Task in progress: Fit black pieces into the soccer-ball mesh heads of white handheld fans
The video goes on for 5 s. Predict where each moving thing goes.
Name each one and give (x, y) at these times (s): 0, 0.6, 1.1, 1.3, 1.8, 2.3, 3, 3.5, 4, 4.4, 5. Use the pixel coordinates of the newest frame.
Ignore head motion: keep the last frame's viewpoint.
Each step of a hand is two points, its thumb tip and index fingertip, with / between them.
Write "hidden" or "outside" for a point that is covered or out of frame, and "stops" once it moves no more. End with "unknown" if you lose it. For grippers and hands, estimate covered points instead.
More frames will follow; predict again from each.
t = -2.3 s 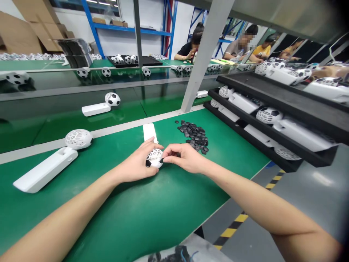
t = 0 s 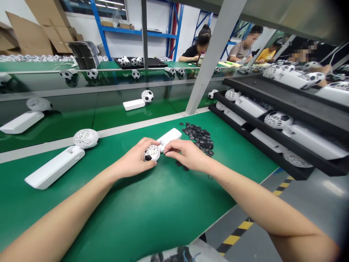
white soccer-ball handheld fan: (161, 146) (160, 144) (160, 144) (160, 144) (106, 104) (128, 104) stops
white soccer-ball handheld fan: (28, 116) (28, 116) (28, 116) (28, 116) (28, 116) (76, 93) (154, 160) (154, 165) (156, 164) (158, 165) (152, 156)
left hand: (156, 162)/(162, 146) (159, 156)/(161, 147) (157, 156)/(160, 147) (157, 157)/(161, 146) (113, 104)/(109, 104) (84, 102)/(73, 105) (156, 170)/(156, 146) (168, 165)/(160, 139) (168, 165)/(163, 145) (164, 167)/(163, 146) (149, 160)/(164, 145)
right hand: (168, 154)/(165, 155) (160, 154)/(161, 154) (158, 153)/(161, 153) (159, 152)/(163, 150) (194, 147)/(192, 143) (192, 144)/(189, 144) (187, 153)/(185, 154) (170, 165)/(166, 168) (166, 163)/(164, 148) (178, 148)/(178, 145) (188, 151)/(188, 150)

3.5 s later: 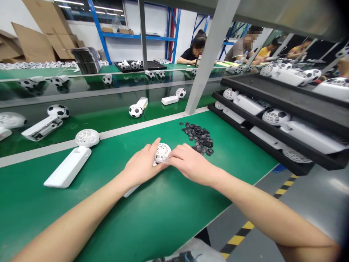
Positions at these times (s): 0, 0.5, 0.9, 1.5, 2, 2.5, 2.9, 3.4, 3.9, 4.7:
white soccer-ball handheld fan: (155, 162) (157, 160) (158, 161) (153, 154) (151, 155) (150, 155) (151, 154) (155, 155) (158, 153) (161, 149)
left hand: (169, 163)/(160, 139) (169, 163)/(164, 144) (165, 165)/(164, 145) (150, 159)/(165, 144) (150, 161)/(166, 145) (171, 164)/(164, 148) (170, 163)/(166, 149) (165, 172)/(168, 149) (164, 175)/(170, 154) (172, 173)/(172, 157)
right hand: (171, 163)/(167, 166) (167, 161)/(164, 146) (179, 147)/(178, 144) (188, 150)/(188, 148) (182, 157)/(179, 160) (170, 160)/(170, 162) (168, 161)/(171, 159) (180, 163)/(179, 161) (175, 163)/(172, 165) (178, 157)/(180, 152)

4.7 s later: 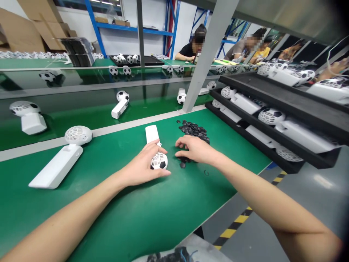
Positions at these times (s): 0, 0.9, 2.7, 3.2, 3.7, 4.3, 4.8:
white soccer-ball handheld fan: (156, 148) (155, 148) (137, 103) stops
white soccer-ball handheld fan: (63, 156) (63, 156) (87, 155) (148, 161) stops
left hand: (168, 173)/(167, 156) (151, 166)/(158, 148) (113, 147)/(102, 131) (161, 165)/(153, 140) (160, 169)/(155, 141) (160, 166)/(158, 145) (160, 163)/(157, 145)
right hand: (174, 156)/(176, 151) (169, 155)/(166, 156) (187, 153)/(183, 153) (182, 154)/(179, 156) (165, 164)/(160, 164) (161, 163)/(162, 159) (158, 161)/(158, 147)

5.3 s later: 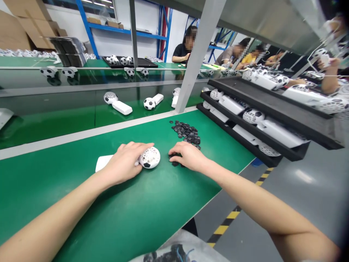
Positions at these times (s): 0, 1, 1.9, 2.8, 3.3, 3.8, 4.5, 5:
white soccer-ball handheld fan: (136, 160) (136, 156) (139, 153) (145, 150) (145, 151) (146, 150) (147, 149) (150, 150)
small black plastic piece: hidden hidden hidden (157, 159) (158, 160) (155, 165) (153, 165) hidden
left hand: (140, 162)/(154, 146) (156, 176)/(152, 147) (158, 175)/(153, 148) (155, 161)/(156, 161) (154, 176)/(154, 152) (155, 170)/(155, 154) (155, 172)/(155, 153) (149, 170)/(150, 148)
right hand: (172, 158)/(171, 156) (155, 168)/(152, 172) (173, 152)/(174, 152) (160, 158)/(158, 161) (162, 162)/(158, 162) (157, 165)/(157, 165) (175, 165)/(175, 158) (173, 160)/(172, 158)

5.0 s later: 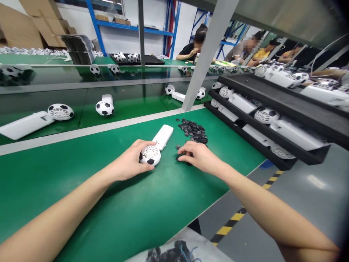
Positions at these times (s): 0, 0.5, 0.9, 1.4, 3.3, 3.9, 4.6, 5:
white soccer-ball handheld fan: (156, 147) (160, 150) (160, 149) (158, 146) hidden (7, 90) (63, 91) (63, 91)
left hand: (155, 167)/(156, 145) (152, 166)/(159, 148) (158, 164)/(159, 148) (156, 161)/(161, 150) (76, 112)/(64, 102) (85, 122)/(69, 107) (84, 126)/(73, 117) (86, 133)/(78, 126)
right hand: (179, 158)/(178, 156) (172, 157)/(167, 158) (161, 159)/(161, 161) (159, 157)/(161, 158) unknown

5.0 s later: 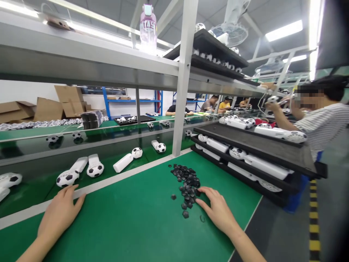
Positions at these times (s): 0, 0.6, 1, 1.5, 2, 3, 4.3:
white soccer-ball handheld fan: (128, 159) (135, 154) (138, 155) (149, 159) stops
pile of black plastic pieces: (187, 185) (187, 185) (187, 185) (186, 183) (177, 173) (181, 177) (180, 178)
left hand: (83, 192)/(76, 186) (134, 166)/(134, 159) (138, 168)/(141, 167) (139, 173)/(136, 171) (139, 184)/(137, 179) stops
right hand: (197, 198)/(197, 191) (197, 197)/(197, 191) (197, 197)/(197, 192) (188, 200)/(194, 178) (175, 175)/(176, 161) (173, 170)/(172, 164) (171, 173)/(169, 164)

